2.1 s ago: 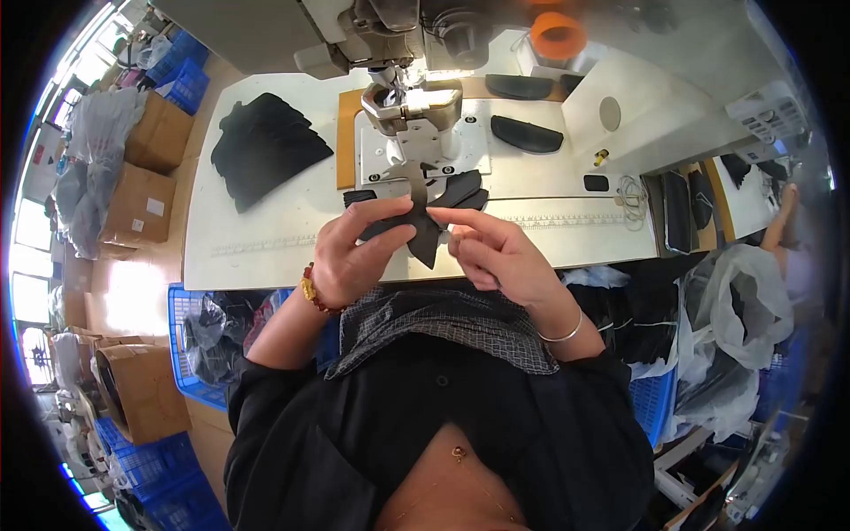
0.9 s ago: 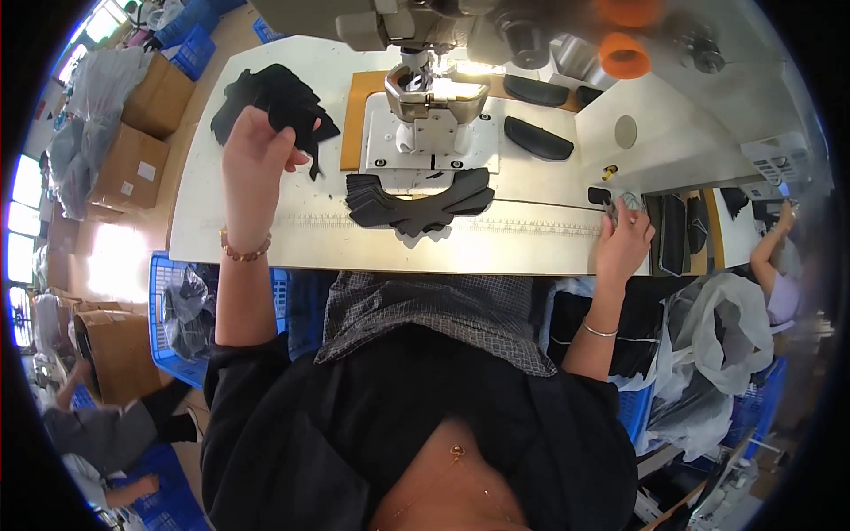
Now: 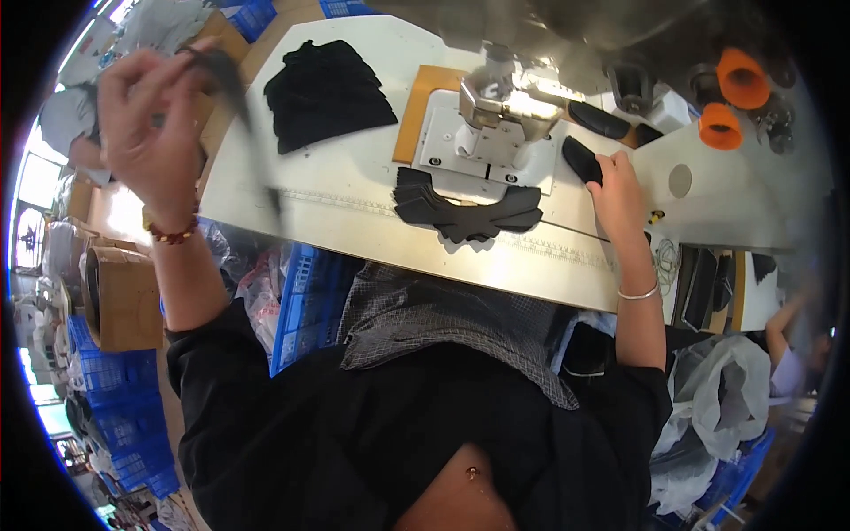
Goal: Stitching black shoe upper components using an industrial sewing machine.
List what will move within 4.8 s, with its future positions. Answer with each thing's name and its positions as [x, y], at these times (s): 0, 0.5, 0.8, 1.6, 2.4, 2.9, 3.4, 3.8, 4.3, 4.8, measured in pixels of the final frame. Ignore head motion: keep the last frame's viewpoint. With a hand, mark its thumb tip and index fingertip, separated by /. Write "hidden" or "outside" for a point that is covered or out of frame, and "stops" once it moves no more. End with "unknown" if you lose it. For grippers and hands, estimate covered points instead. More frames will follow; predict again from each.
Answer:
black curved forked shoe piece: [244, 113] [494, 186] [529, 183] [544, 193] [527, 169] [519, 168] [516, 163] [523, 166] [525, 161] [531, 177]
black half-moon pad: [582, 161] [585, 158] [586, 160] [572, 163] [566, 138] [567, 134] [569, 127] [571, 135] [574, 143] [577, 151]
left hand: [187, 67]/[184, 48] [455, 152]/[478, 140] [510, 143]/[523, 131] [504, 147]/[515, 138] [492, 128]/[508, 116] [474, 138]/[487, 127] [473, 129]/[492, 116] [479, 132]/[492, 119] [492, 131]/[503, 118] [499, 147]/[518, 137]
right hand: [593, 186]/[600, 159] [594, 185]/[600, 160] [593, 186]/[602, 159] [601, 168]/[591, 155] [572, 151]/[568, 141] [566, 163]/[565, 157] [547, 152]/[557, 158] [555, 169]/[579, 149] [550, 175]/[580, 163] [563, 146]/[558, 138]

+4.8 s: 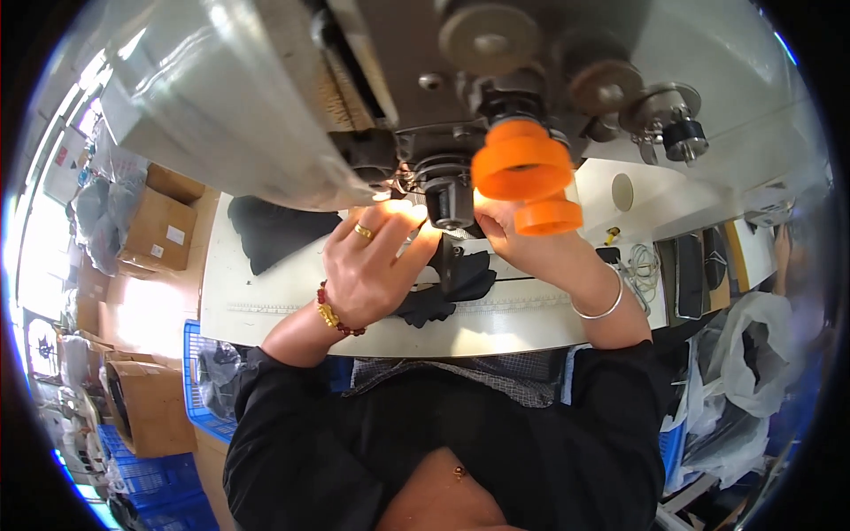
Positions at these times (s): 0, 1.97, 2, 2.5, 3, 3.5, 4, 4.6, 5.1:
black curved forked shoe piece: [448, 259] [410, 274] [413, 274] [449, 269] [439, 264] [429, 256] [428, 255] [420, 255] [419, 239]
black half-moon pad: [470, 230] [446, 244] [446, 244] [456, 240] [449, 235] hidden hidden hidden hidden
left hand: [412, 240]/[424, 228] [382, 230]/[391, 204] [379, 230]/[389, 204] [398, 253]/[406, 231] [392, 235]/[402, 218] [398, 242]/[406, 222] [395, 241]/[401, 224] [391, 231]/[398, 215] [392, 230]/[399, 211]
right hand: [475, 214]/[467, 208] [467, 246]/[454, 230] [469, 249]/[450, 225] [471, 244]/[459, 236] [465, 246]/[443, 226] [466, 246]/[437, 229] [462, 253]/[446, 243] [464, 250]/[446, 233] [455, 234]/[444, 223]

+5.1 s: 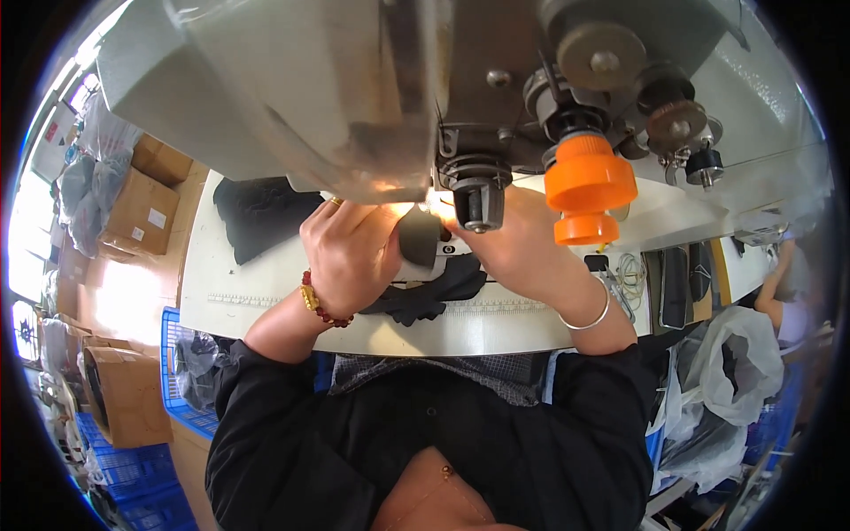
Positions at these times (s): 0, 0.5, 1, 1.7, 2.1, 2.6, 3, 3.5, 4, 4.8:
black curved forked shoe piece: [418, 236] [436, 232] [438, 231] [435, 236] [432, 225] [430, 212] [436, 211] [431, 208] [426, 203] [388, 185]
left hand: [391, 225]/[401, 206] [409, 262]/[424, 239] [414, 261]/[426, 239] [407, 238]/[410, 228] [402, 219]/[409, 208] [394, 219]/[401, 209] [405, 219]/[409, 213] [403, 220]/[408, 211] [399, 217]/[397, 210] [365, 155]/[368, 145]
right hand: [455, 233]/[445, 222] [458, 232]/[444, 215] [463, 232]/[458, 225] [448, 226]/[456, 207] [462, 216]/[441, 201] [462, 217]/[453, 207] [460, 221]/[455, 213] [454, 219]/[444, 208] [467, 220]/[444, 201] [452, 214]/[446, 203]

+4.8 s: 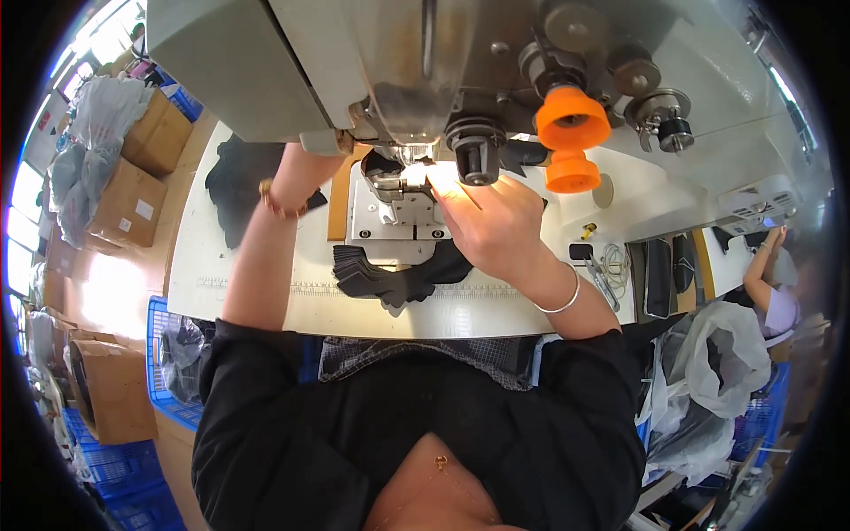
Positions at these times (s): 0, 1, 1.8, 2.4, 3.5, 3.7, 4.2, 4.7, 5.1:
black curved forked shoe piece: [381, 167] [316, 263] [383, 329] [382, 333] [383, 277] [383, 275] [387, 272] [375, 290] [379, 292]
black half-moon pad: hidden [329, 289] [372, 298] [377, 303] [392, 304] [392, 303] [401, 295] [389, 316] [393, 316]
left hand: [360, 138]/[363, 128] [286, 280]/[287, 281] [322, 325]/[320, 317] [323, 322]/[320, 327] [347, 296]/[349, 307] [350, 296]/[352, 305] [363, 305]/[363, 307] [359, 299]/[364, 313] [363, 308]/[369, 317]
right hand: [442, 196]/[437, 184] [374, 263]/[367, 234] [438, 284]/[433, 285] [437, 291]/[438, 292] [440, 266]/[432, 262] [444, 263]/[437, 262] [443, 256]/[438, 246] [385, 337]/[374, 318] [390, 341]/[372, 328]

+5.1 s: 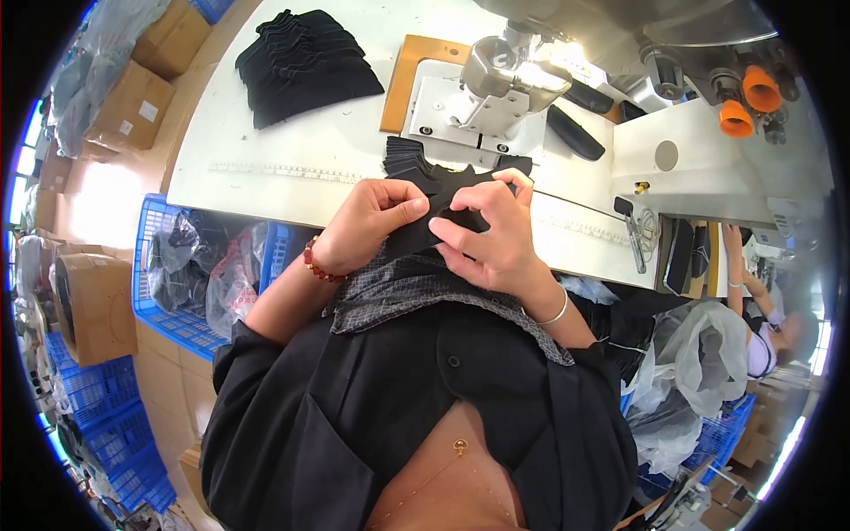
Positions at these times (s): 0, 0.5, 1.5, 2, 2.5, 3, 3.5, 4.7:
black curved forked shoe piece: [446, 190] [446, 192] [449, 182] [416, 158] [387, 151] [386, 147] [393, 150] [321, 78]
black half-moon pad: [457, 219] [454, 220] [458, 210] [432, 188] [396, 177] [394, 176] [397, 177] [326, 97]
left hand: [424, 204]/[426, 217] [427, 206]/[427, 217] [429, 199]/[429, 211] [376, 191]/[374, 199] [340, 168]/[340, 173] [351, 155]/[352, 164] [353, 155]/[352, 164] [296, 98]/[290, 93]
right hand: [446, 247]/[437, 226] [450, 244]/[443, 224] [451, 234]/[440, 220] [442, 234]/[428, 238] [458, 149]/[451, 172] [449, 153]/[445, 170] [451, 166]/[447, 167] [514, 182]/[513, 165]

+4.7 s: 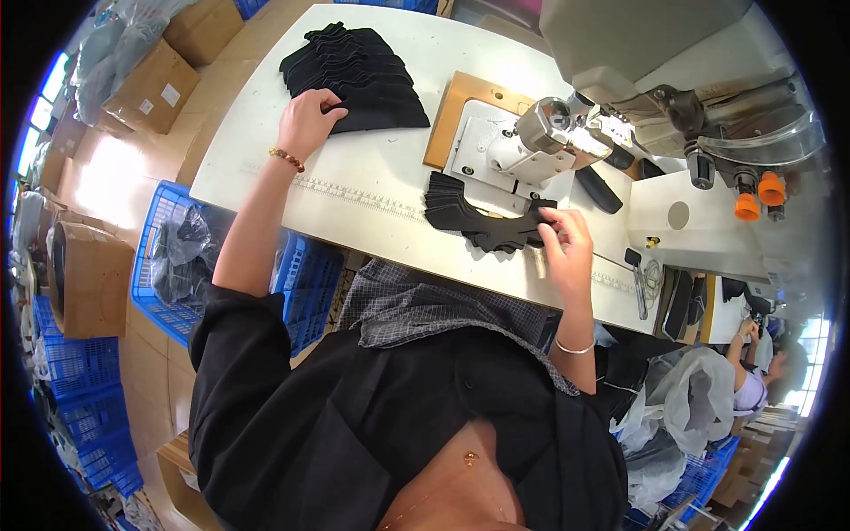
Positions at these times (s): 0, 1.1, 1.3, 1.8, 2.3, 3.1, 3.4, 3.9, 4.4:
black curved forked shoe piece: [502, 232] [498, 232] [498, 230] [503, 222] [566, 203] [551, 194] [555, 190] stops
left hand: [341, 113]/[336, 107] [444, 228]/[454, 215] [443, 229]/[447, 222] [461, 188]/[482, 176] [547, 153]/[568, 150] [531, 157]/[544, 153] [537, 156]/[550, 153] [536, 153]/[550, 153] [547, 159]/[559, 154]
right hand: [541, 229]/[542, 213] [592, 218]/[604, 196] [591, 217]/[604, 198] [577, 214]/[593, 199] [607, 187]/[609, 179] [594, 191]/[602, 175] [599, 190]/[601, 175] [594, 199]/[598, 164] [588, 189]/[597, 184]

